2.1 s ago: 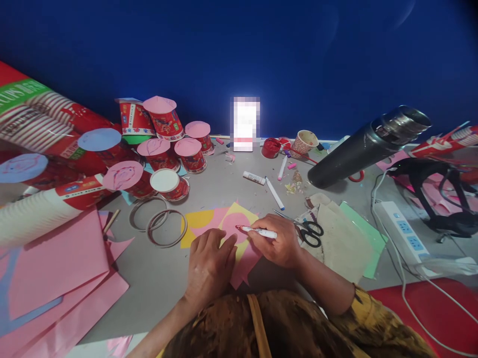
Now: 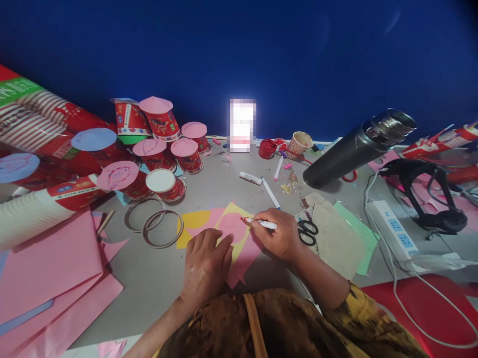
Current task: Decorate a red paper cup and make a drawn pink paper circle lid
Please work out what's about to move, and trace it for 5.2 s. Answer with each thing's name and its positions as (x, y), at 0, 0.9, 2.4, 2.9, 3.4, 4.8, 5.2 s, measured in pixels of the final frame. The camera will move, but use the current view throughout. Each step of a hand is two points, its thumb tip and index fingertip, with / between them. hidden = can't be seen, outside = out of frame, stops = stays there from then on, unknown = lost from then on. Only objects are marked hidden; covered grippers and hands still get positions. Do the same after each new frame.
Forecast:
white marker with red tip: (259, 223) (261, 223) (256, 228) (263, 219) (263, 218) (247, 228) (250, 228)
right hand: (253, 218)/(255, 224) (252, 221)/(253, 226) (249, 223)/(251, 229) (255, 216)/(256, 222) (258, 215)/(257, 221) (237, 230)/(237, 228) (241, 229)/(242, 228)

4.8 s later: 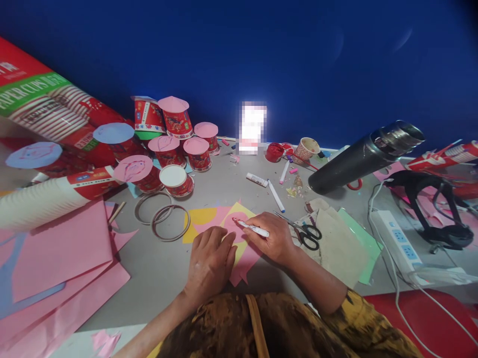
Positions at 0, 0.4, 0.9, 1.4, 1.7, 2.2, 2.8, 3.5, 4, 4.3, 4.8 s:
white marker with red tip: (252, 228) (256, 227) (256, 227) (253, 227) (258, 227) (262, 221) (269, 223) (250, 231) (259, 227) (266, 218) (306, 178)
right hand: (243, 229)/(242, 226) (247, 228)/(247, 227) (246, 229)/(245, 228) (245, 227)/(246, 226) (250, 225)/(251, 229) (253, 223)/(253, 226) (256, 224)/(256, 229) (241, 234)/(242, 233) (252, 231)/(251, 233) (256, 224)/(254, 225) (291, 197)/(285, 194)

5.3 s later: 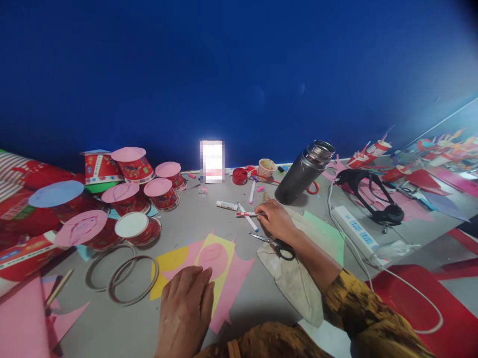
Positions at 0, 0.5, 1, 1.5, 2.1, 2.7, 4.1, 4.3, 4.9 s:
white marker with red tip: (249, 214) (260, 194) (254, 210) stops
white marker with blue end: (249, 219) (249, 219) (249, 219) (251, 212) (230, 247) (222, 263) (221, 258) stops
right hand: (260, 215)/(255, 215) (266, 200)/(263, 198) (251, 215)/(254, 211) (254, 216)/(252, 207) (228, 246)/(225, 252) (220, 265)/(218, 266) (217, 260)/(217, 262) stops

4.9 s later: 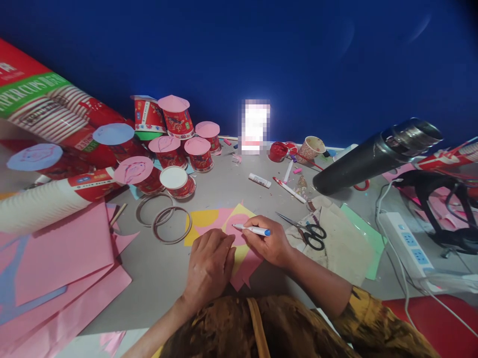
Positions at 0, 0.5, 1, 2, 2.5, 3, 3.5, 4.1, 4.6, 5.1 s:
white marker with blue end: (252, 229) (251, 229) (251, 229) (251, 228) (263, 218) (263, 221) (252, 230) (253, 225) (249, 230) (254, 225)
right hand: (245, 229)/(243, 231) (244, 229)/(242, 231) (244, 228)/(242, 231) (244, 228)/(243, 230) (256, 219)/(254, 221) (258, 220)/(256, 222) (243, 232)/(242, 231) (245, 227)/(244, 226) (240, 232)/(240, 229) (246, 226)/(246, 225)

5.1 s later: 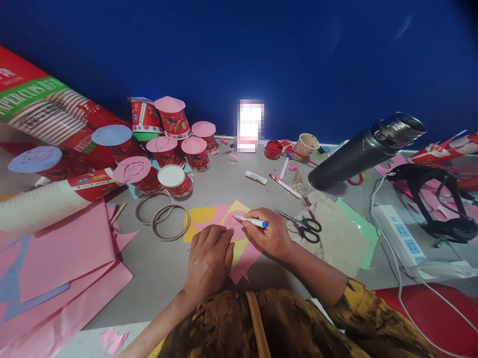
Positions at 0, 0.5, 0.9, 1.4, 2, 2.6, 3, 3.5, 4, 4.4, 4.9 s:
white marker with blue end: (251, 221) (255, 217) (257, 217) (254, 217) (258, 216) (264, 212) (261, 214) (264, 212) (267, 212) (249, 229) (246, 227)
right hand: (243, 221)/(243, 221) (248, 216)/(247, 218) (250, 216)/(250, 219) (248, 216)/(248, 218) (252, 215)/(252, 218) (259, 211)/(258, 215) (256, 213)/(256, 217) (259, 211)/(259, 215) (261, 211)/(260, 215) (241, 230)/(239, 230) (238, 229)/(237, 228)

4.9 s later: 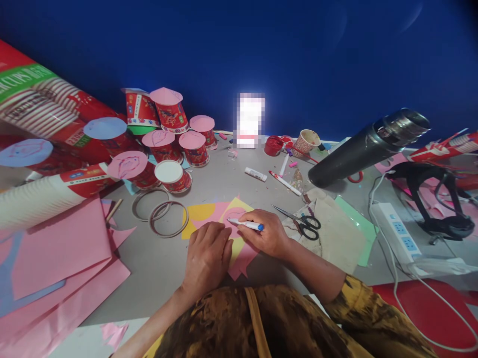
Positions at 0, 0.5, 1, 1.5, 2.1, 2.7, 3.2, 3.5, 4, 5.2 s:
white marker with blue end: (246, 224) (252, 224) (250, 224) (259, 221) (258, 222) (262, 218) (263, 214) (261, 214) (264, 213) (259, 202)
left hand: (228, 237)/(232, 232) (228, 237)/(232, 232) (228, 237)/(232, 232) (228, 237)/(232, 232) (228, 237)/(232, 232) (228, 237)/(232, 232) (228, 237)/(231, 232) (228, 237)/(232, 232) (228, 237)/(231, 232) (228, 233)/(222, 213)
right hand: (237, 226)/(237, 225) (244, 225)/(243, 226) (242, 225)/(241, 226) (252, 220)/(251, 223) (252, 220)/(251, 224) (255, 217)/(254, 220) (257, 214)/(256, 218) (257, 213)/(256, 217) (257, 212)/(257, 215) (254, 214)/(250, 204)

